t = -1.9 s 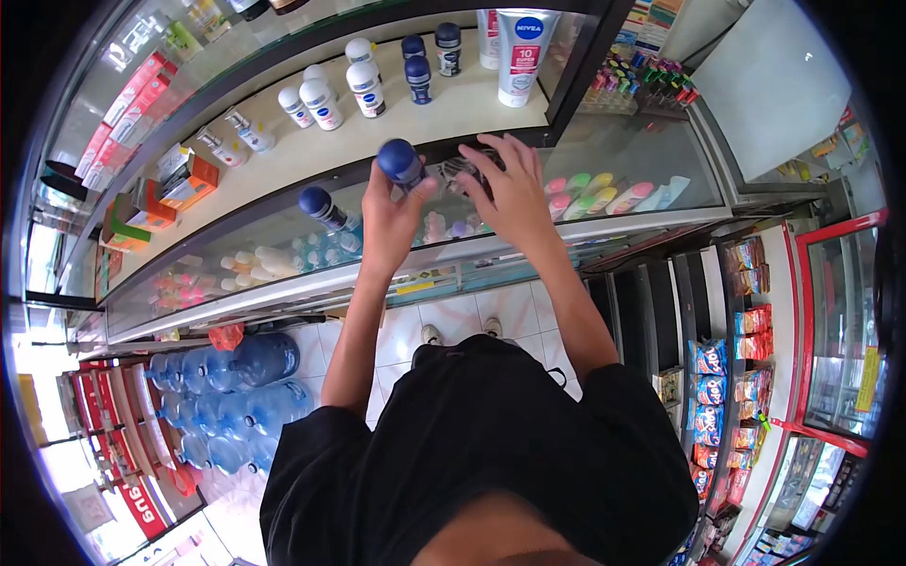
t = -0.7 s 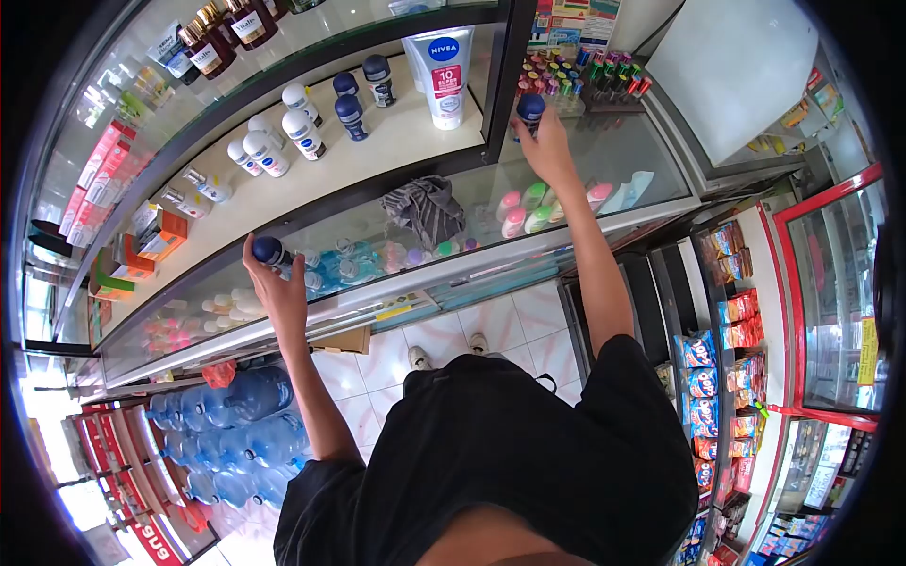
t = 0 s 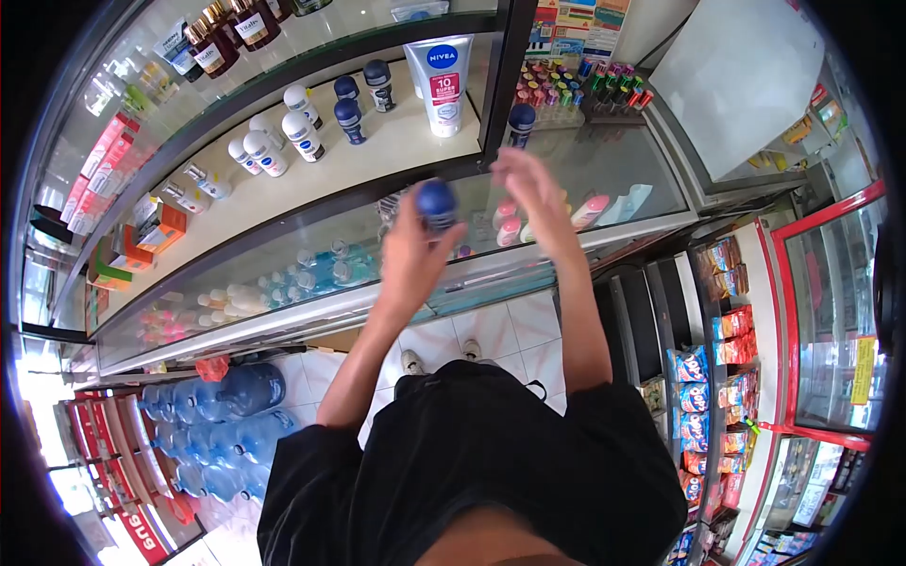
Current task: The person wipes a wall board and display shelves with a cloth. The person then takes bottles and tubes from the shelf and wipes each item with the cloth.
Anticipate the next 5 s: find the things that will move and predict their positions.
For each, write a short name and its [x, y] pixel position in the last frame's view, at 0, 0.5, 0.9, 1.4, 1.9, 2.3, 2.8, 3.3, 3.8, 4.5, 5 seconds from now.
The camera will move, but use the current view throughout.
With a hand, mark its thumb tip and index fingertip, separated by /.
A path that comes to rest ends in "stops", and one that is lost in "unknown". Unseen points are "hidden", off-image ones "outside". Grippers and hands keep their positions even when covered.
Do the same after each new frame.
blue roll-on deodorant bottle: [436, 209] [544, 150] [535, 147] stops
dark-capped clear roll-on deodorant bottle: [379, 86] [379, 86] [379, 86] [386, 93] [386, 82] [376, 151] [352, 183] [337, 188] [325, 192] [333, 204] [365, 212]
gray striped cloth: [396, 212] [396, 212] [396, 212] [396, 212] [396, 212] [393, 222] [395, 223] [377, 226] [370, 226] [378, 248] [364, 227]
left hand: [457, 225]/[426, 183] [458, 187]/[447, 149] [378, 102]/[369, 61] [385, 98]/[382, 60] [391, 97]/[384, 62] [391, 165]/[365, 122] [369, 194]/[328, 153] [362, 195]/[318, 164] [350, 197]/[307, 169] [354, 215]/[309, 173] [372, 241]/[348, 182]
right hand: [503, 178]/[511, 153] [532, 160]/[544, 140] [526, 154]/[534, 137] [524, 155]/[535, 138] [550, 157]/[567, 139] [406, 226]/[399, 204] [403, 210]/[401, 193] [397, 223]/[390, 200] [394, 227]/[382, 202] [403, 235]/[387, 212] [386, 215]/[377, 195]

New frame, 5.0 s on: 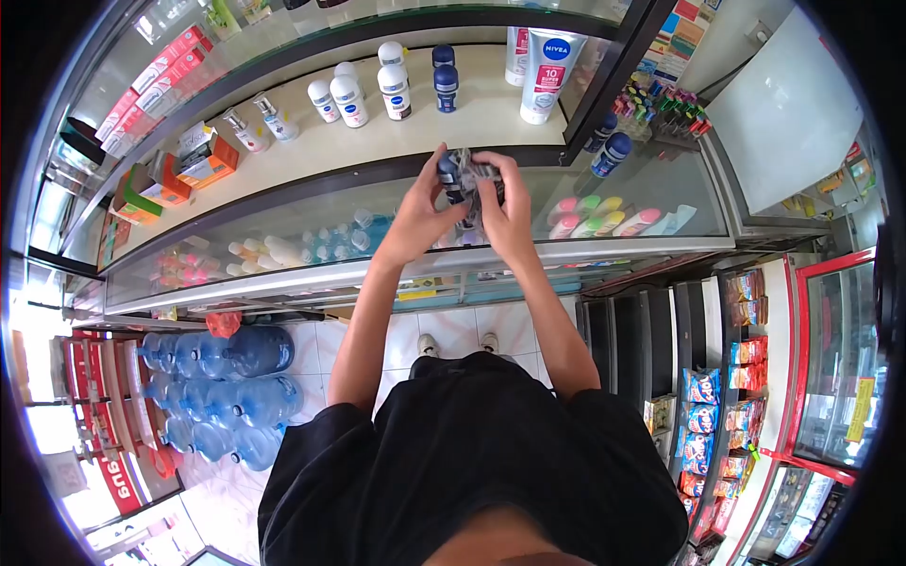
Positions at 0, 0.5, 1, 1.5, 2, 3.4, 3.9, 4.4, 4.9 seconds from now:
dark-capped clear roll-on deodorant bottle: [453, 177] [456, 187] [450, 190] [442, 199] [452, 188] [430, 154] [385, 155] [528, 173] [677, 172]
gray striped cloth: [476, 185] [464, 173] [468, 174] [451, 168] [467, 172] [456, 219] [460, 183] [473, 196] [473, 196]
left hand: [459, 207]/[443, 144] [473, 193]/[465, 160] [471, 198]/[441, 169] [462, 194]/[448, 180] [472, 196]/[457, 168] [414, 151]/[400, 120] [402, 147]/[353, 126] [532, 184]/[514, 133] [582, 186]/[584, 172]
right hand: [481, 183]/[476, 161] [470, 173]/[458, 161] [468, 173]/[460, 159] [464, 176]/[453, 153] [479, 172]/[467, 154] [458, 195]/[444, 193] [458, 201]/[461, 173] [508, 220]/[526, 172] [644, 177]/[659, 169]

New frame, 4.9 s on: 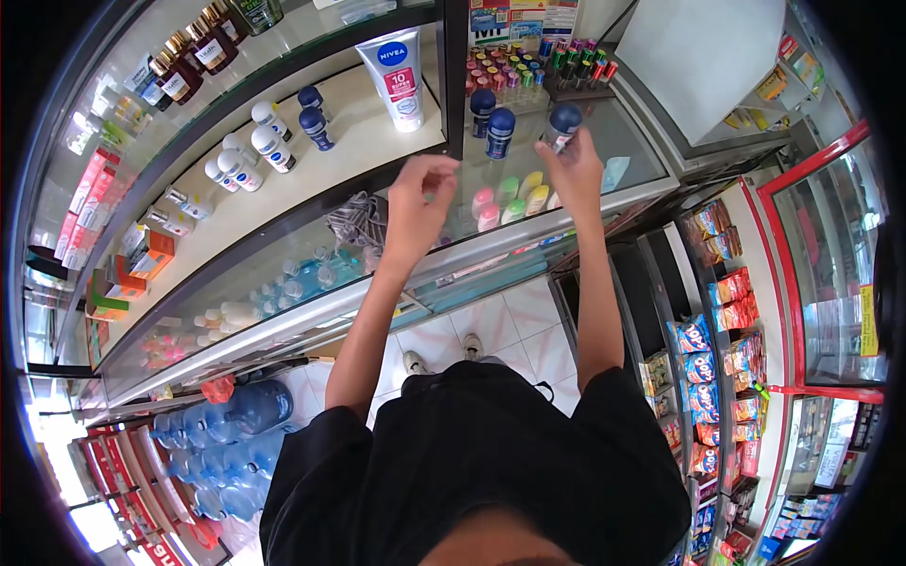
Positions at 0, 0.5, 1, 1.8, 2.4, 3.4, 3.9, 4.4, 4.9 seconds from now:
dark-capped clear roll-on deodorant bottle: [561, 129] [524, 103] stops
small blue roll-on deodorant bottle: [316, 129] [316, 129] [316, 121] [331, 204] [345, 225] [338, 237] [350, 223] [322, 206] [314, 202]
gray striped cloth: [361, 222] [361, 222] [361, 222] [363, 174] [335, 206] [345, 218] [339, 212] [353, 216] [365, 228]
left hand: [456, 181]/[456, 166] [388, 194]/[408, 171] [326, 132]/[304, 100] [339, 209]/[312, 175] [347, 233]/[332, 220] [341, 231]/[334, 226] [334, 229]/[332, 222] [323, 216]/[294, 186] [315, 209]/[276, 189]
right hand: [535, 146]/[553, 131] [509, 122]/[530, 107] [524, 122]/[540, 106] [357, 187]/[345, 168] [328, 197]/[338, 193] [333, 213]/[336, 199] [331, 200]/[334, 192] [338, 215]/[332, 196] [346, 223]/[348, 210]

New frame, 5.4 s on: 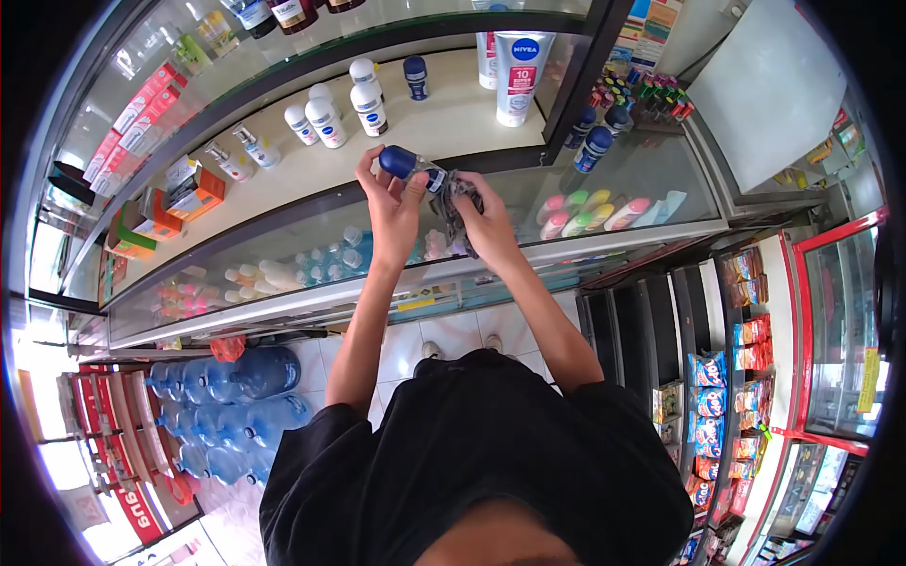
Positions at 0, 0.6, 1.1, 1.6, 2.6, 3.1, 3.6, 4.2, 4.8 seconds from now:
small blue roll-on deodorant bottle: [412, 168] [406, 169] [395, 171] [456, 184] [654, 179] [625, 156] stops
small blue roll-on deodorant bottle: [416, 78] [416, 78] [416, 78] [416, 78] [416, 78] [414, 70] [431, 92] [410, 186] [407, 190]
left hand: [418, 174]/[380, 148] [413, 171]/[377, 149] [408, 168]/[386, 157] [468, 195]/[444, 155] [420, 78]/[417, 48] [422, 78]/[406, 53] [441, 93]/[424, 59] [420, 187]/[389, 159] [418, 190]/[389, 166]
right hand: [450, 201]/[448, 183] [457, 211]/[452, 187] [450, 211]/[444, 189] [458, 205]/[461, 172] [633, 182]/[646, 164] [613, 163]/[624, 141] [628, 181]/[644, 167] [457, 208]/[455, 186] [448, 212]/[458, 193]

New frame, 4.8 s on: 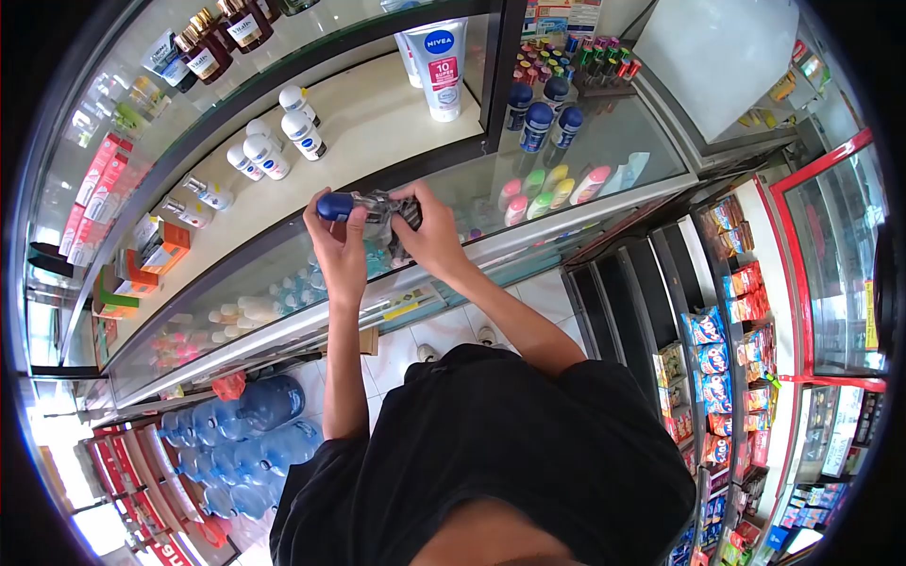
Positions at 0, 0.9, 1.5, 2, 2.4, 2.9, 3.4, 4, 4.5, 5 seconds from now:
small blue roll-on deodorant bottle: [348, 208] [364, 211] [377, 210] hidden hidden hidden [383, 236] [393, 242] [386, 223] [505, 175]
gray striped cloth: [395, 218] [395, 233] [397, 202] [367, 231] [381, 236] [379, 233] [405, 216] [401, 216] [430, 206] [431, 196]
left hand: [357, 207]/[326, 188] [363, 204]/[343, 177] [370, 210]/[375, 189] [395, 229]/[395, 219] [412, 261]/[389, 230] [378, 248]/[386, 240] [415, 241]/[374, 216] [379, 222]/[397, 232] [368, 223]/[384, 205] [472, 184]/[474, 167]
right hand: [393, 221]/[398, 201] [404, 235]/[402, 213] [404, 205]/[403, 183] [374, 215]/[372, 215] [370, 227]/[374, 219] [367, 220]/[359, 207] [397, 209]/[400, 203] [403, 240]/[386, 222] [432, 216]/[422, 184] [492, 189]/[482, 175]

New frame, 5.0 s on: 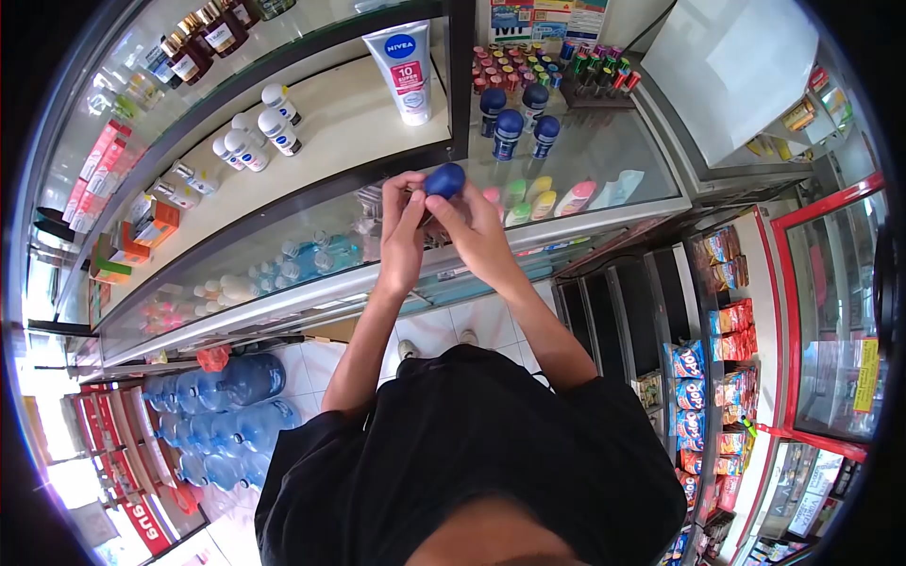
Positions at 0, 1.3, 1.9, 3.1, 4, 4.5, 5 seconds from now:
small blue roll-on deodorant bottle: [442, 187] [560, 168] [535, 171] stops
gray striped cloth: [375, 202] [376, 198] [447, 219] [359, 172] [338, 182] [314, 170] [336, 157]
white and pink Nivea tube: [406, 75] [406, 75] [406, 75] [360, 180] [361, 197] [361, 207] [356, 189]
left hand: [417, 193]/[423, 175] [378, 212]/[354, 192] [399, 131]/[373, 108] [394, 199]/[346, 168] [401, 218]/[368, 184] [392, 222]/[356, 190] [381, 222]/[353, 178]
right hand: [433, 200]/[429, 184] [552, 169]/[568, 163] [454, 209]/[448, 193] [392, 196]/[359, 154] [347, 193]/[353, 158] [327, 186]/[325, 151] [334, 148]/[339, 137]

